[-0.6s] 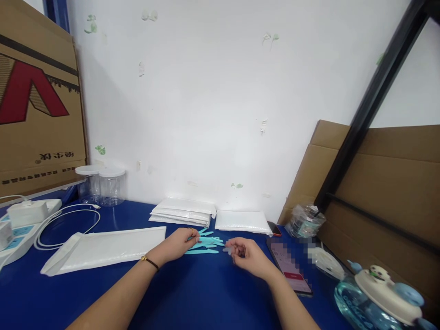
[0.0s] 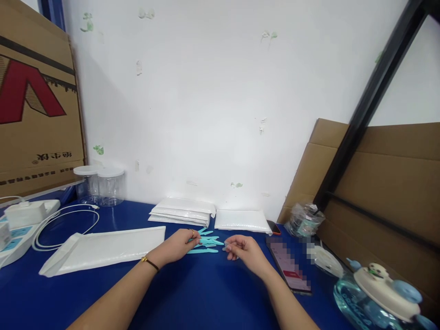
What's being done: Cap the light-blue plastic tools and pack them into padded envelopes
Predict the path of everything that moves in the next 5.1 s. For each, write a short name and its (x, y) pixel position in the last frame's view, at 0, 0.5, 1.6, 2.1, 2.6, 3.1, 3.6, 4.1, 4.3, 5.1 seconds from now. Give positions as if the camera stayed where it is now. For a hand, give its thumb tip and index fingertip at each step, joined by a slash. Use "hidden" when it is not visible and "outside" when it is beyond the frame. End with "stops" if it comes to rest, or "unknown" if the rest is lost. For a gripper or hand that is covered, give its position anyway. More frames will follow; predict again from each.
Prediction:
light-blue plastic tool: (202, 241) (211, 257) (203, 299) stops
light-blue plastic tool: (202, 251) (202, 251) (206, 252) (204, 254) (212, 263) (206, 268) stops
light-blue plastic tool: hidden hidden hidden hidden hidden (203, 246) (208, 255) (209, 257) (210, 261) (206, 266)
left hand: (201, 239)/(197, 247) (208, 256)/(204, 266) (195, 253)/(195, 254) (197, 254)/(196, 255) (205, 264)/(202, 264) (197, 245)/(195, 248) (203, 253)/(203, 258) (203, 253)/(202, 258) (206, 257)/(206, 263) (198, 242)/(200, 241)
right hand: (227, 245)/(225, 245) (220, 263)/(220, 263) (230, 258)/(230, 265) (230, 262)/(230, 264) (230, 264)/(229, 268) (252, 265)/(251, 264) (233, 260)/(229, 260) (233, 263)/(230, 263) (227, 267)/(224, 267) (239, 251)/(237, 256)

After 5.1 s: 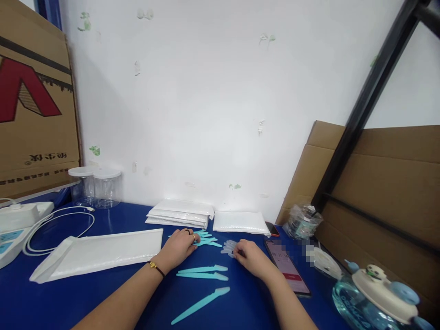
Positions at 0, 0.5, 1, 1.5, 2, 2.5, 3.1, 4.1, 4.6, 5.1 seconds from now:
light-blue plastic tool: hidden (205, 247) (208, 253) (211, 268) stops
light-blue plastic tool: hidden hidden hidden (206, 241) (205, 250) (209, 257) (209, 257) (206, 262) stops
light-blue plastic tool: hidden hidden hidden hidden hidden hidden hidden (204, 241) (211, 251) (206, 254)
left hand: (196, 245)/(199, 244) (195, 241)/(192, 248) (200, 248)/(197, 254) (199, 248)/(204, 244) (198, 249)/(196, 251) (203, 257)/(202, 259) (202, 256)/(200, 258) (201, 245)/(202, 244) (207, 248)/(202, 254) (200, 245)/(199, 245)
right hand: (238, 254)/(236, 259) (237, 253)/(233, 255) (232, 257)/(229, 259) (235, 253)/(227, 250) (231, 255)/(231, 258) (223, 262)/(224, 266) (232, 260)/(231, 263) (235, 251)/(232, 255) (232, 253)/(227, 256) (237, 245)/(232, 247)

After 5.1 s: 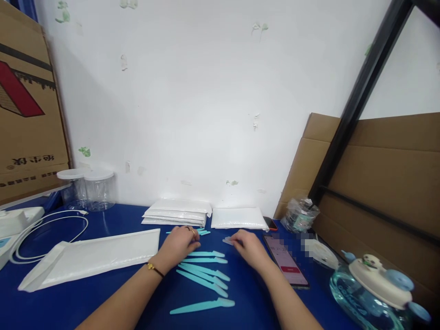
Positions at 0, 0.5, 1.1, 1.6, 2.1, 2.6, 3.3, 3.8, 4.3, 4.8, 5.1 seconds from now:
light-blue plastic tool: hidden (192, 240) (199, 231) (203, 239) (204, 240) (204, 243) (203, 241) (203, 243) (204, 252) (203, 261) (203, 261)
light-blue plastic tool: hidden hidden hidden hidden hidden hidden (196, 234) (196, 234) (196, 234) (196, 234) (200, 246)
left hand: (197, 244)/(197, 244) (181, 242)/(181, 247) (195, 234)/(193, 239) (200, 242)/(192, 250) (202, 244)/(193, 253) (202, 245)/(194, 254) (201, 243)/(191, 253) (200, 245)/(190, 254) (205, 257)/(206, 247) (195, 244)/(199, 236) (195, 243)/(195, 249)
right hand: (235, 242)/(230, 244) (242, 245)/(240, 248) (235, 244)/(235, 246) (233, 238)/(232, 236) (230, 241)/(230, 240) (226, 244)/(226, 243) (231, 240)/(231, 240) (231, 240)/(231, 240) (234, 238)/(232, 238) (233, 248)/(231, 250) (228, 245)/(224, 247)

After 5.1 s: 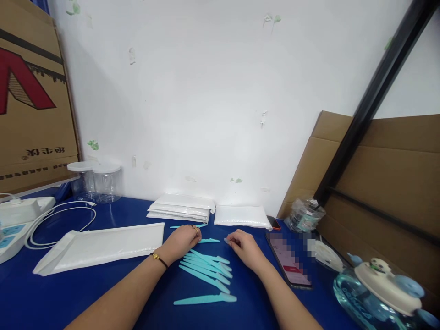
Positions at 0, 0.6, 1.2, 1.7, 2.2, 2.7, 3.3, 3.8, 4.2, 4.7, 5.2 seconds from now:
white padded envelope: (102, 247) (102, 247) (102, 247) (102, 247) (102, 247) (102, 247) (102, 247) (102, 247) (113, 251) (163, 219) (189, 221)
light-blue plastic tool: (204, 241) (210, 250) (206, 250) (206, 250) (206, 250) hidden hidden hidden hidden hidden hidden
light-blue plastic tool: (188, 225) (188, 225) (198, 234) (208, 242) (210, 248) hidden hidden hidden hidden hidden hidden
bunch of light-blue plastic tools: hidden hidden hidden hidden hidden (216, 270) (217, 247) (242, 254) (246, 242) (253, 228) (242, 208)
left hand: (198, 238)/(198, 244) (208, 247)/(205, 250) (191, 234)/(192, 239) (202, 240)/(202, 245) (204, 245)/(207, 244) (213, 295)/(216, 244) (210, 266)/(212, 258) (245, 290)/(242, 249) (126, 261)/(139, 224) (144, 190)/(156, 191) (176, 208)/(181, 206)
right hand: (231, 242)/(227, 243) (226, 250)/(219, 252) (236, 241)/(231, 244) (229, 242)/(223, 244) (226, 247)/(218, 249) (228, 240)/(224, 239) (233, 240)/(224, 233) (237, 242)/(231, 249) (233, 235)/(233, 233) (247, 215)/(244, 229) (226, 199)/(218, 215)

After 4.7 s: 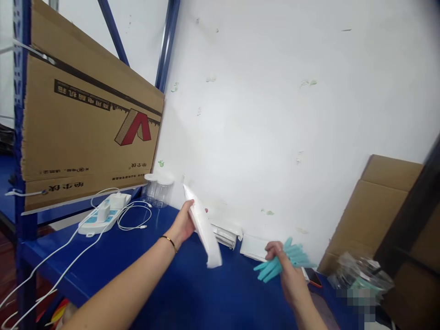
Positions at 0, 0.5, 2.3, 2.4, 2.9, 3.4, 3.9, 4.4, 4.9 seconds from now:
white padded envelope: (203, 228) (222, 237) (253, 232) (250, 231) (251, 245) (272, 248) stops
white padded envelope: (223, 227) (223, 227) (223, 227) (223, 227) (223, 227) (223, 227) (215, 219) (228, 253) (236, 252)
bunch of light-blue plastic tools: (283, 260) (273, 233) hidden hidden hidden hidden hidden hidden hidden
left hand: (194, 202)/(200, 205) (212, 223)/(215, 223) (235, 247)/(234, 252) (233, 244)/(231, 248) (230, 241)/(229, 246) (210, 230)/(212, 233) (216, 227)/(217, 233) (218, 224)/(211, 217) (231, 218)/(221, 206)
right hand: (277, 245)/(273, 260) (260, 223)/(252, 235) (268, 224)/(270, 208) (267, 228)/(269, 210) (274, 240)/(271, 238) (290, 240)/(294, 234) (239, 230)/(234, 227) (258, 303)/(259, 263) (247, 299)/(246, 266)

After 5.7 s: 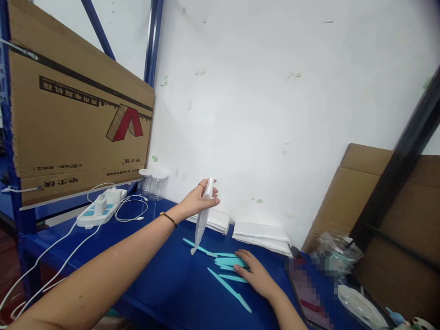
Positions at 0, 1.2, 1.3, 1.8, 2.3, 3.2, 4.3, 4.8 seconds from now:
white padded envelope: (203, 214) (159, 223) stops
bunch of light-blue plastic tools: (227, 266) (213, 265) (214, 266) (224, 271) stops
light-blue plastic tool: (198, 247) (211, 230) (218, 236) (225, 241) (219, 242) (219, 242) hidden hidden
light-blue plastic tool: hidden hidden hidden hidden (222, 259) (222, 246) hidden hidden
light-blue plastic tool: hidden hidden hidden hidden hidden hidden (226, 262) (219, 243)
left hand: (218, 202)/(216, 183) (206, 230)/(204, 235) (212, 232)/(211, 237) (220, 236)/(219, 242) (218, 258)/(216, 259) (220, 258)/(218, 260) (221, 259)/(219, 257) (219, 252)/(217, 244)
right hand: (237, 266)/(234, 253) (224, 283)/(218, 260) (225, 275)/(220, 259) (244, 250)/(244, 257) (237, 258)/(237, 261) (238, 262)/(238, 265) (235, 262)/(238, 268) (249, 253)/(249, 256)

